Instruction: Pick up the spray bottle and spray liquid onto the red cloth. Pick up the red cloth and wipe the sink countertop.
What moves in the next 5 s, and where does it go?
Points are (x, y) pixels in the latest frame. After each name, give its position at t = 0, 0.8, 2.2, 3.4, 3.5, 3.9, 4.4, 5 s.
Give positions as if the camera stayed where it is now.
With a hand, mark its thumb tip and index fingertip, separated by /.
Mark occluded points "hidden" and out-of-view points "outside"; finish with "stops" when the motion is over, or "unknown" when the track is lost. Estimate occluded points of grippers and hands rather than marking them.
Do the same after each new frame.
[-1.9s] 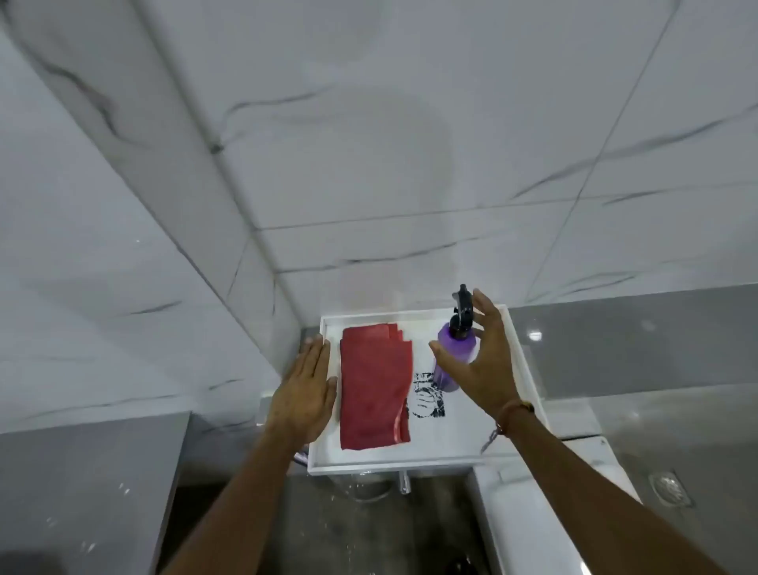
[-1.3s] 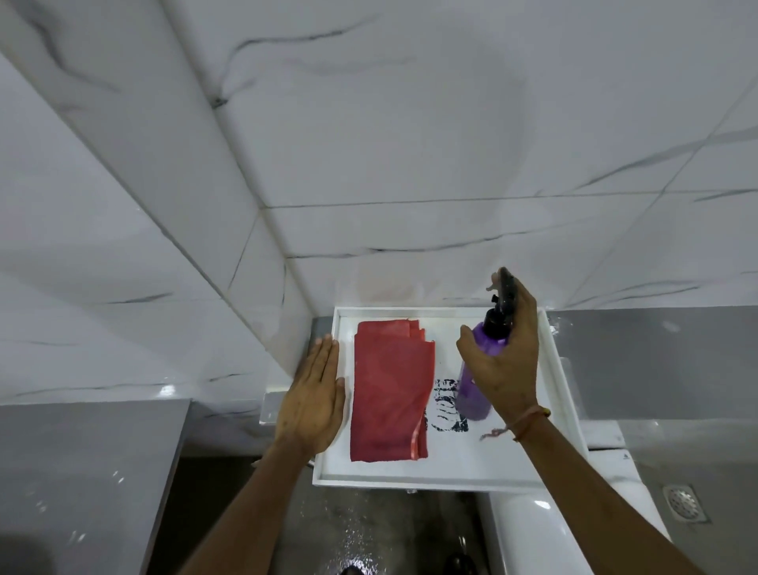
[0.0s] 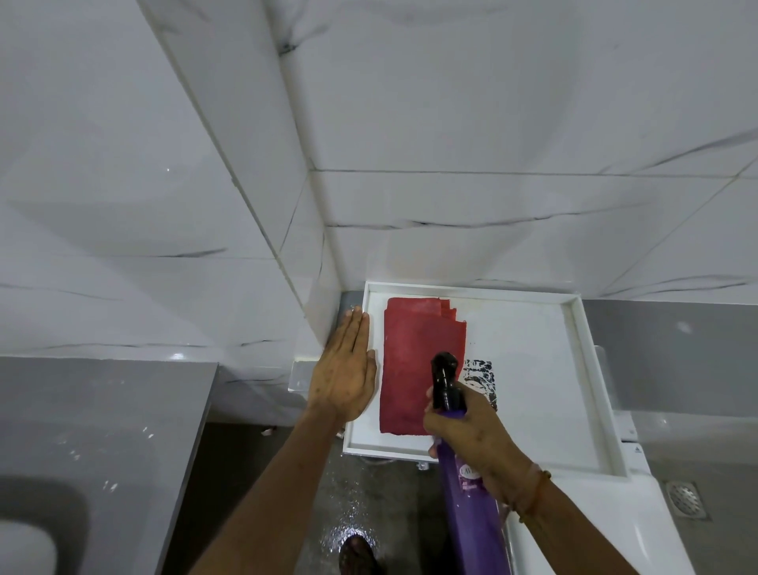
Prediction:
purple spray bottle: (465, 474) (471, 476) (471, 488) (552, 348) (553, 340) (547, 333) stops
left hand: (374, 350)/(361, 311) (374, 350)/(362, 312) (373, 349)/(362, 311) (374, 350)/(361, 313) (372, 351)/(360, 314) (374, 350)/(362, 313) (382, 359)/(375, 323) (403, 349)/(384, 352)
right hand: (425, 422)/(422, 401) (428, 417)/(426, 402) (423, 426)/(425, 422) (530, 318)/(555, 273) (550, 307)/(572, 270) (542, 300)/(556, 260) (520, 326)/(557, 291) (456, 399)/(470, 384)

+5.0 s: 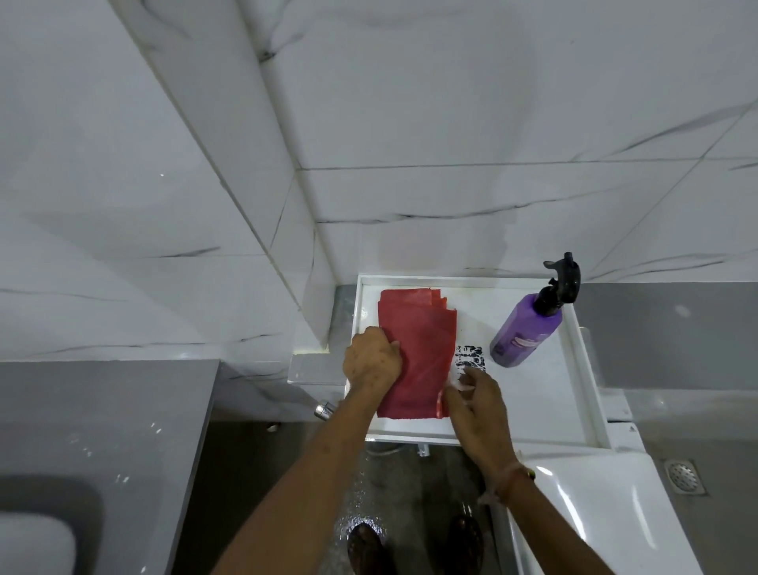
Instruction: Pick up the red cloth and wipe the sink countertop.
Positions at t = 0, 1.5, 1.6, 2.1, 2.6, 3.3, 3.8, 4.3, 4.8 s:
folded red cloth: (417, 353) (223, 458) (167, 444) (133, 448) (101, 441) (122, 440) (145, 524) (155, 526) (132, 558)
left hand: (396, 338)/(378, 342) outside outside outside outside outside outside outside outside
right hand: (447, 383)/(460, 368) (191, 453)/(179, 401) (141, 438)/(101, 389) (81, 497)/(103, 450) (50, 482)/(48, 443) (79, 485)/(66, 448) outside/(129, 523) outside/(104, 523) outside/(103, 560)

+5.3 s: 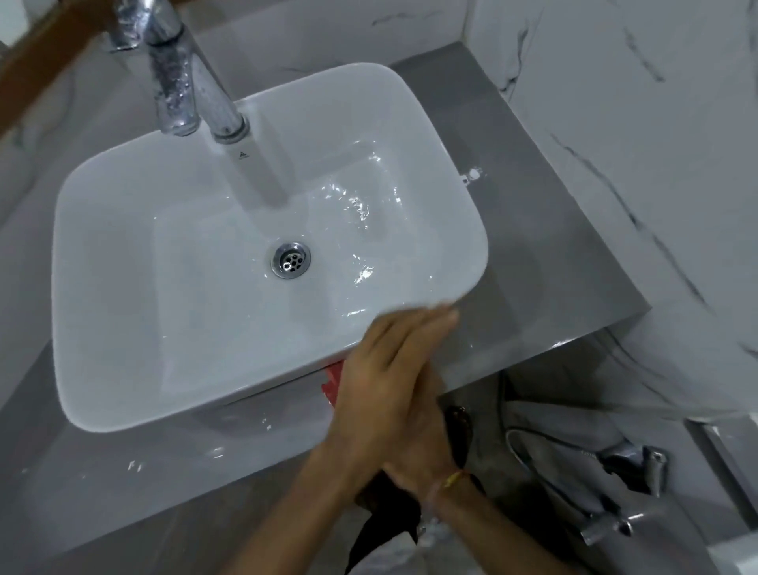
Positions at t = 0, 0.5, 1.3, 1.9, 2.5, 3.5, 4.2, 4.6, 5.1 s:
folded red cloth: (335, 383) (346, 397) (179, 467) (94, 501) (92, 398) (33, 525) (146, 466) (31, 509) (107, 482)
left hand: (422, 343)/(446, 308) (425, 386)/(374, 350) (212, 455)/(198, 425) (104, 479)/(77, 456) (106, 363)/(77, 341) (39, 497)/(13, 480) (171, 440)/(167, 403) (42, 476)/(19, 451) (122, 459)/(100, 428)
right hand: (371, 408)/(374, 371) (321, 357)/(301, 324) (93, 433)/(38, 400) (90, 429)/(40, 388) (92, 429)/(44, 389) (92, 428)/(45, 387) (105, 428)/(47, 387) stops

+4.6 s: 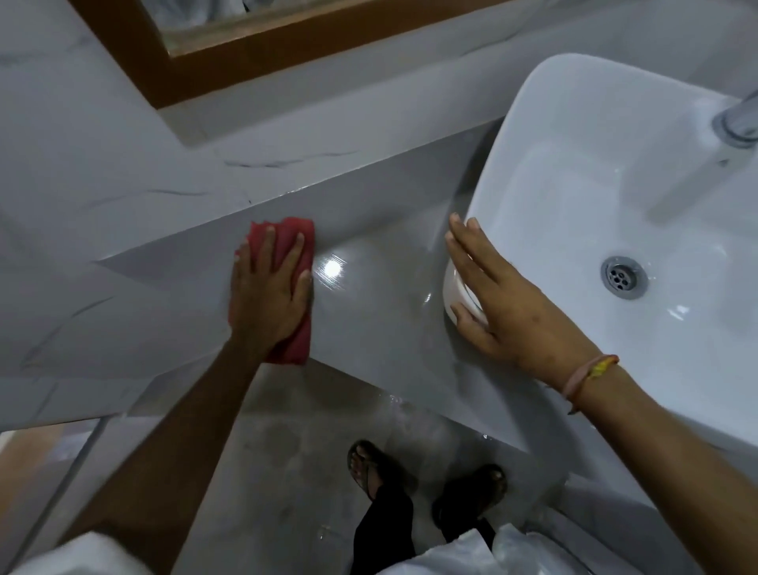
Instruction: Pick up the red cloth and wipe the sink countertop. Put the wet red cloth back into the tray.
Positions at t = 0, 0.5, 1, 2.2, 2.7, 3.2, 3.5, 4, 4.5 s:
folded red cloth: (277, 290) (347, 324) (369, 261) (371, 329) (401, 362) outside outside outside outside
left hand: (305, 274)/(296, 238) (372, 317)/(371, 276) (405, 247)/(401, 209) (384, 300)/(350, 300) (410, 341)/(391, 336) outside outside outside outside
right hand: (452, 303)/(447, 232) (452, 302)/(448, 232) (458, 300)/(450, 233) (392, 343)/(419, 335) (412, 378)/(418, 373) outside outside outside outside

